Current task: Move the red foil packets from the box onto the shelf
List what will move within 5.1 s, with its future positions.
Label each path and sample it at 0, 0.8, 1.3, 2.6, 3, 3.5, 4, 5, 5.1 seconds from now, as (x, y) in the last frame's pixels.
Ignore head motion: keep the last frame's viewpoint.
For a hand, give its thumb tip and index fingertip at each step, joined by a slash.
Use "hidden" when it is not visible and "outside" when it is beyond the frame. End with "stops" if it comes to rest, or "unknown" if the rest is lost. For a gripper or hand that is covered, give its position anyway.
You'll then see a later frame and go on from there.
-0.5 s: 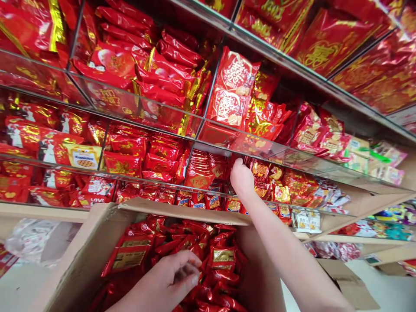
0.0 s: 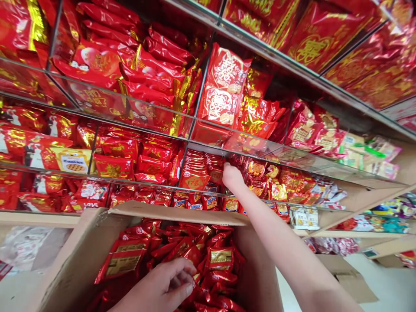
red foil packet with gold emblem: (218, 173) (213, 165) (221, 173) (221, 173) (221, 173) hidden hidden hidden hidden
red foil packet with gold emblem: hidden hidden hidden (202, 278) (202, 264) (222, 170) (215, 168) (216, 171) (218, 173)
right hand: (228, 173)/(225, 169) (214, 171)/(213, 165) (214, 246)/(206, 244) (205, 249)/(207, 261) (204, 261)/(200, 247) (229, 173)/(223, 168) (215, 173)/(218, 163) (212, 177)/(217, 162) (216, 177)/(217, 167)

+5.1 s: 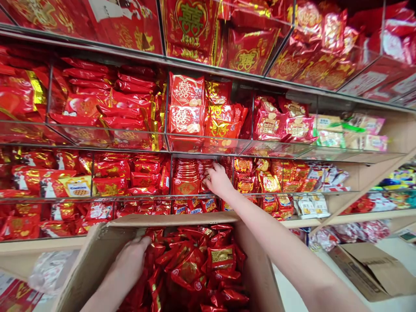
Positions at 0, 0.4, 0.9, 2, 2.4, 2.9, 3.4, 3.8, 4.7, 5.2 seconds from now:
red foil packet with gold emblem: (205, 177) (209, 185) (209, 185) hidden hidden hidden hidden hidden hidden hidden
red foil packet with gold emblem: hidden (179, 262) (191, 263) (210, 176) (207, 179) (206, 179) (206, 180) (206, 180) (207, 184) (207, 184)
red foil packet with gold emblem: hidden hidden hidden hidden hidden hidden hidden hidden (194, 261) (187, 256)
left hand: (140, 250)/(151, 247) (173, 242)/(172, 229) (176, 241)/(178, 253) (169, 245)/(171, 257) (178, 251)/(176, 266) (183, 253)/(180, 268) (185, 255)/(183, 270) (181, 279)/(186, 276) (183, 241)/(183, 241) (166, 231)/(167, 252)
right hand: (205, 181)/(206, 172) (194, 244)/(201, 219) (209, 234)/(206, 238) (216, 182)/(213, 174) (208, 184)/(208, 178) (208, 191)/(207, 174) (203, 185)/(209, 167) (203, 187)/(208, 169) (207, 232)/(207, 243) (209, 230)/(205, 240)

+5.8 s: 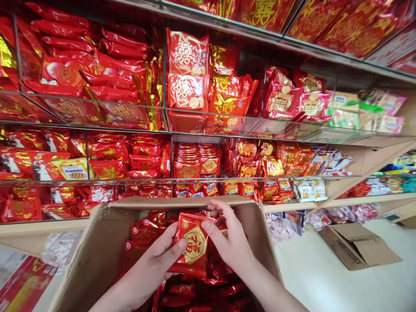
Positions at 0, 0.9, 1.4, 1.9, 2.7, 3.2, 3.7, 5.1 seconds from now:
red foil packet with gold emblem: (192, 245) (210, 163) (207, 162) (207, 163) (212, 170) stops
red foil packet with gold emblem: hidden hidden hidden hidden hidden (180, 231) (179, 239) (188, 242)
left hand: (187, 238)/(185, 220) (192, 244)/(194, 239) (189, 249)/(194, 249) (185, 276)/(195, 264) (170, 226)/(174, 223) (169, 219)/(170, 224) (164, 221)/(166, 230) (177, 228)/(186, 225)
right hand: (206, 224)/(206, 212) (220, 165)/(214, 161) (208, 170)/(209, 156) (206, 169)/(211, 156) (191, 240)/(182, 222) (186, 223)/(188, 228) (181, 251)/(188, 225) (202, 226)/(202, 219)

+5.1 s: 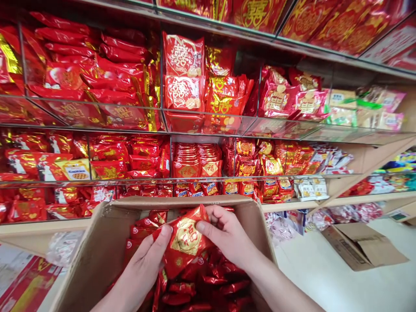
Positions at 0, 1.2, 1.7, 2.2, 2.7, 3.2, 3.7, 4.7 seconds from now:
red foil packet with gold emblem: (185, 238) (210, 165) (208, 166) (211, 168) (211, 168) (211, 168) (211, 168) hidden
red foil packet with gold emblem: hidden hidden hidden hidden (193, 236) (189, 249) (196, 238) (215, 166)
left hand: (175, 225)/(184, 223) (188, 252)/(194, 242) unknown
right hand: (199, 223)/(200, 217) (212, 174)/(215, 160) (211, 176)/(215, 158) (200, 240)/(201, 242) (198, 215)/(200, 230) (193, 227)/(198, 241) (212, 209)/(209, 219) (224, 162)/(222, 157)

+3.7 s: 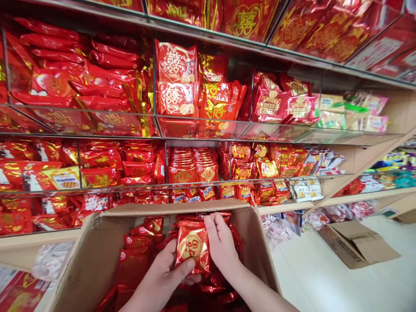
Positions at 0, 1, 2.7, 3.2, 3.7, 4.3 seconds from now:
red foil packet with gold emblem: (192, 247) (211, 170) (207, 174) stops
red foil packet with gold emblem: hidden hidden hidden (188, 253) (179, 256) (187, 265)
left hand: (197, 257)/(196, 242) (180, 244)/(183, 242) (175, 290)/(177, 298) (174, 234)/(175, 240) (175, 238)/(177, 235) (180, 238)/(180, 249)
right hand: (208, 216)/(206, 226) (220, 166)/(218, 161) (184, 266)/(186, 263) (199, 227)/(205, 242) (196, 256)/(192, 234) (189, 256)/(192, 259)

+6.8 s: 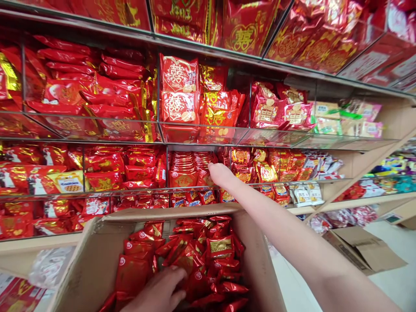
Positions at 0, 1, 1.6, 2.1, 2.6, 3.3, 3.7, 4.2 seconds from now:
red foil packet with gold emblem: hidden hidden (182, 261) (199, 211) (213, 176) (209, 177) stops
left hand: (180, 295)/(188, 285) (171, 290)/(180, 275) (177, 236)/(174, 254) (168, 229)/(169, 221) (210, 180)/(208, 170) (207, 183)/(206, 170) (201, 197)/(205, 188) (169, 265)/(184, 243)
right hand: (208, 175)/(210, 170) (192, 289)/(191, 289) (190, 230)/(195, 239) (209, 217)/(210, 221) (223, 164)/(222, 164) (216, 168)/(217, 169) (213, 196)/(212, 198) (190, 246)/(182, 238)

